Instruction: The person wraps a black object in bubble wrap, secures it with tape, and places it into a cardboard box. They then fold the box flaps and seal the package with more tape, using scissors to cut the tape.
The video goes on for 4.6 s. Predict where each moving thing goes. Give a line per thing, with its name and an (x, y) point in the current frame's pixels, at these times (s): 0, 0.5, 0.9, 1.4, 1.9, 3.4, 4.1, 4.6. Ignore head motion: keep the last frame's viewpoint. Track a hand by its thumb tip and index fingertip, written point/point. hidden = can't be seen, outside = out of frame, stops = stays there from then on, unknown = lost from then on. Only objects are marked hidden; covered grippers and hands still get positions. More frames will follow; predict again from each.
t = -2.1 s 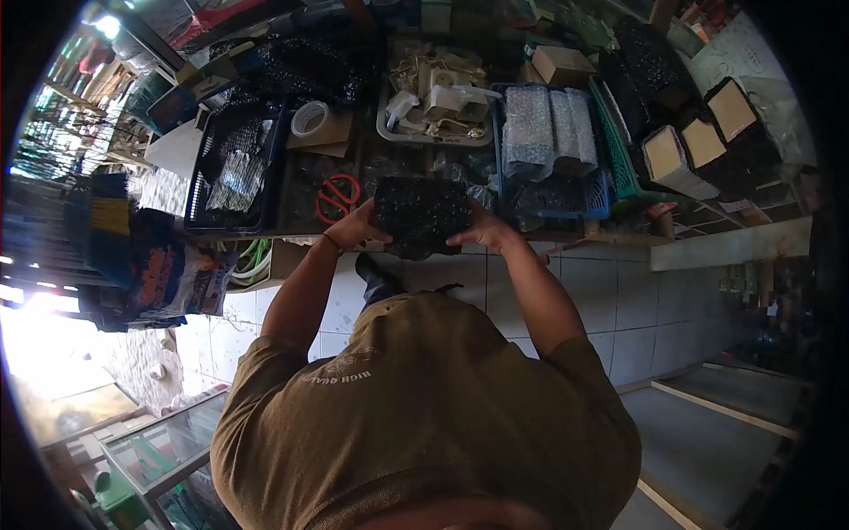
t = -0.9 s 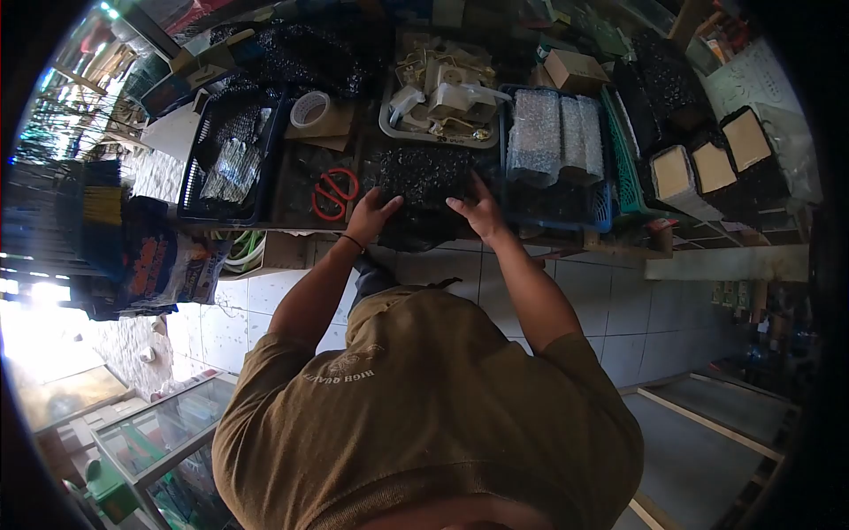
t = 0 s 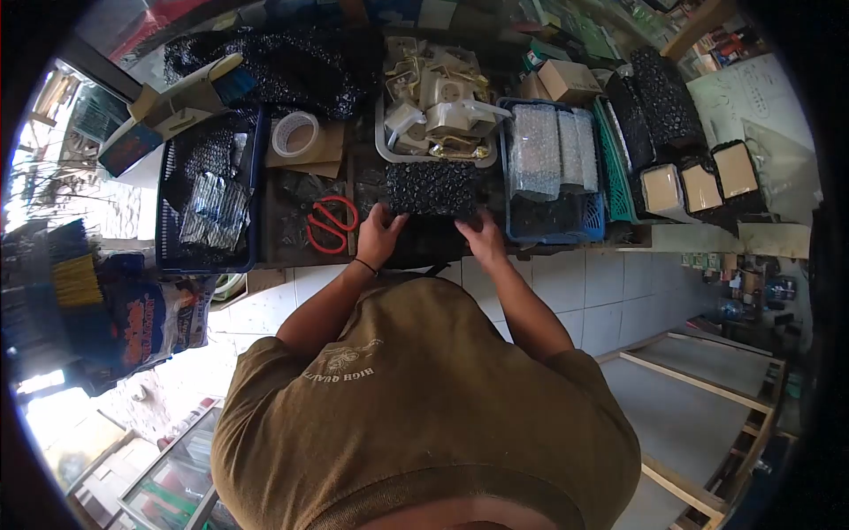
right hand: (456, 221)/(468, 206) (456, 240)/(474, 222) (461, 217)/(471, 213) (455, 209)/(467, 216) (453, 212)/(468, 212) (463, 217)/(462, 212) (461, 215)/(456, 211) (459, 215)/(452, 213)

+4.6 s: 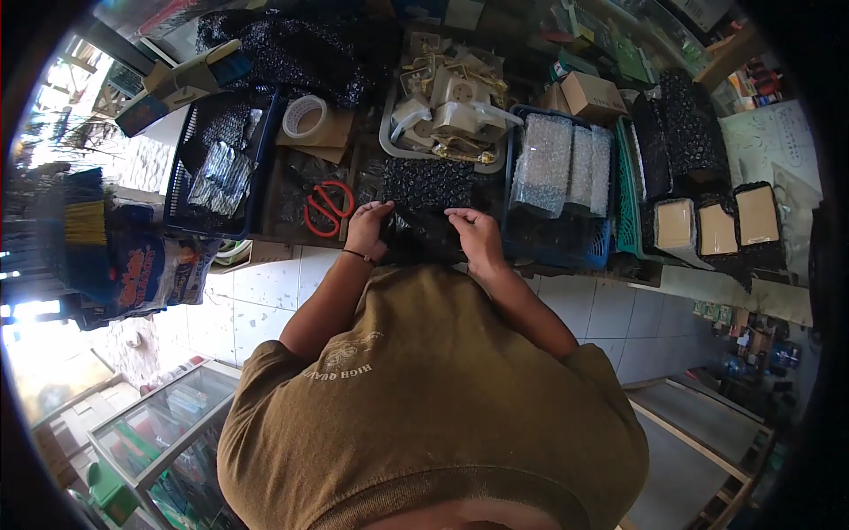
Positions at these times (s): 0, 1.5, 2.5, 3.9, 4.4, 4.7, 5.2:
black bubble wrap bundle: (426, 204) (425, 201) (429, 196) (428, 202) (427, 204) (426, 213) (412, 225)
left hand: (385, 201)/(380, 203) (382, 209)/(389, 182) (389, 173)/(385, 173) (380, 192)/(378, 179) (383, 218)/(393, 193) (382, 225)/(391, 197) (381, 223)/(379, 206)
right hand: (451, 218)/(445, 215) (454, 209)/(446, 211) (465, 212)/(458, 217) (459, 210)/(469, 191) (457, 223)/(462, 192) (457, 228)/(463, 203) (459, 221)/(461, 216)

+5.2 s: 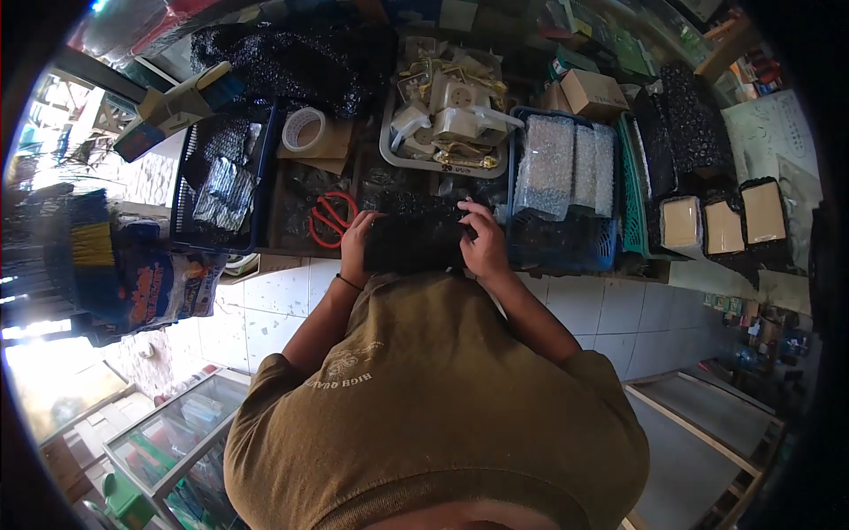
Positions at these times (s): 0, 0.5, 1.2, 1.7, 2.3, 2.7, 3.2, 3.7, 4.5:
black bubble wrap bundle: (417, 235) (427, 225) (419, 209) (427, 217) (459, 217) (455, 214) (412, 202) (388, 209) (396, 184)
left hand: (386, 233)/(382, 217) (390, 208)/(378, 217) (388, 208)/(377, 226) (406, 239)/(389, 210) (382, 242)/(375, 231) (381, 228)/(374, 231) (395, 215)/(381, 209) (391, 208)/(379, 208) (397, 188)/(387, 190)
right hand: (463, 228)/(465, 224) (457, 219)/(464, 219) (459, 214)/(470, 214) (455, 214)/(465, 215) (457, 213)/(470, 216) (458, 213)/(470, 216) (460, 212)/(471, 217) (457, 209)/(465, 212) (445, 188)/(458, 192)

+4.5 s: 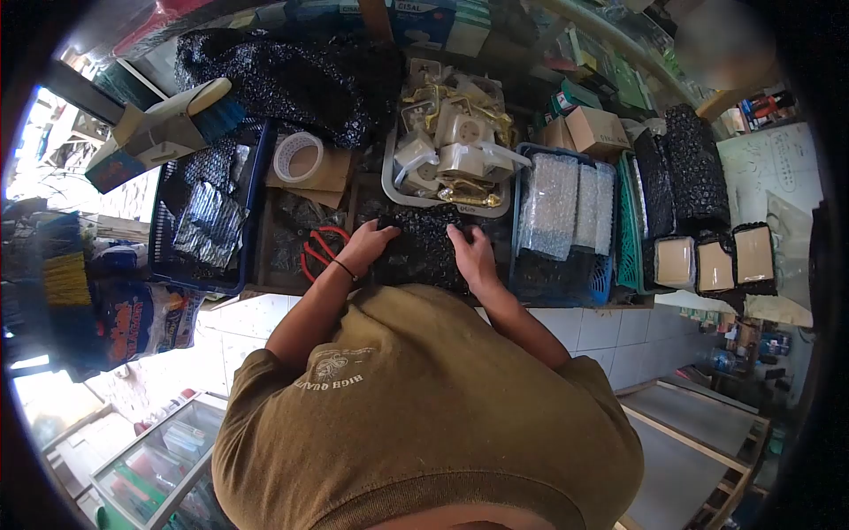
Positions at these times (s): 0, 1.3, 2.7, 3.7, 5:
black bubble wrap bundle: (423, 242) (419, 241) (406, 260) stops
roll of clear tape: (299, 158) (299, 158) (299, 158) (379, 236) (357, 260)
left hand: (399, 226)/(385, 225) (388, 222)/(382, 203) (338, 216)/(343, 210) (353, 261)/(363, 245) (329, 250)/(325, 249)
right hand: (449, 228)/(460, 230) (450, 245)/(467, 225) (447, 251)/(454, 218) (411, 238)/(396, 236) (362, 284)/(366, 268)

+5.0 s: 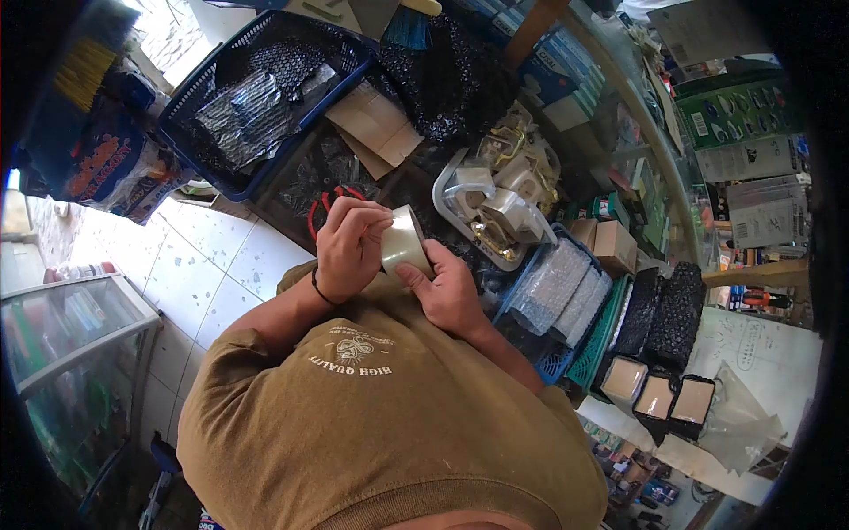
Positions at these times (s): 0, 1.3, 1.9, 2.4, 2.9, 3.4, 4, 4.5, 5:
roll of clear tape: (403, 242) (329, 314) (358, 304) (361, 303) (364, 305) (365, 307) stops
orange-handled scissors: (325, 208) (338, 203) (457, 232) (469, 266) (460, 259) (452, 254) stops
left hand: (385, 217)/(384, 215) (304, 251)/(305, 245) (350, 240)/(356, 227) (361, 236)/(360, 236) (367, 236)/(370, 236) (371, 241)/(374, 242) stops
right hand: (398, 267)/(404, 254) (337, 218)/(356, 206) (447, 271)/(441, 239) (474, 309)/(488, 256) (460, 303)/(475, 251) (451, 301)/(468, 249) (455, 303)/(464, 246) (456, 300)/(472, 246) (449, 286)/(477, 250)

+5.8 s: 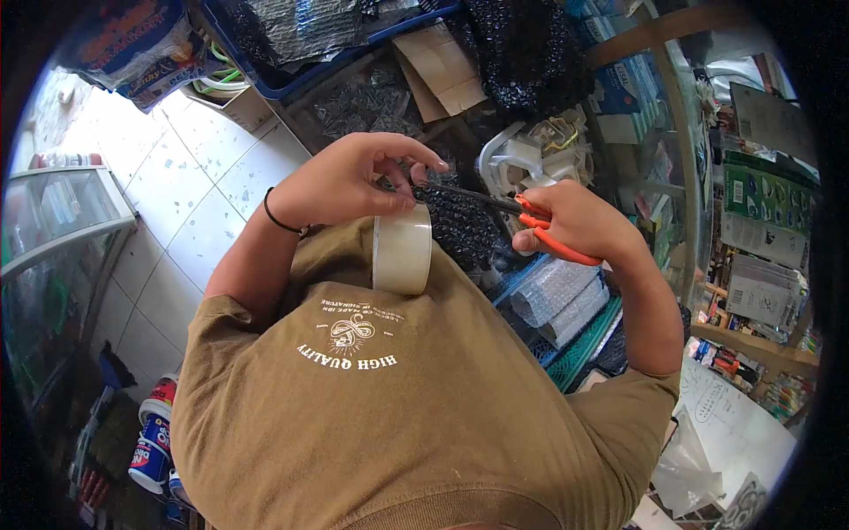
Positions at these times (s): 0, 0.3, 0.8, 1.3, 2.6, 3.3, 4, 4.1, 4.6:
roll of clear tape: (401, 248) (402, 249) (395, 246) (387, 241) (363, 233) (361, 206) (363, 129) (363, 130) hidden
orange-handled scissors: (525, 215) (530, 219) (529, 226) (518, 175) (405, 115) stops
cut strip of clear tape: (419, 176) (427, 175) (436, 145) (410, 139) (367, 144) (358, 118) (281, 88) (292, 92) (442, 126)
left hand: (409, 210)/(442, 170) (412, 205)/(443, 172) (413, 200)/(444, 139) (384, 193)/(416, 127) (361, 182)/(374, 131) (351, 171)/(363, 108) (259, 91)/(280, 84) (274, 94)/(292, 89) (437, 139)/(443, 131)
right hand: (508, 255)/(546, 222) (513, 259)/(548, 226) (517, 273)/(546, 225) (490, 184)/(525, 188) (391, 118)/(407, 130) (372, 241)/(374, 222) (363, 164)/(363, 153) (360, 167)/(362, 156) (448, 125)/(441, 128)

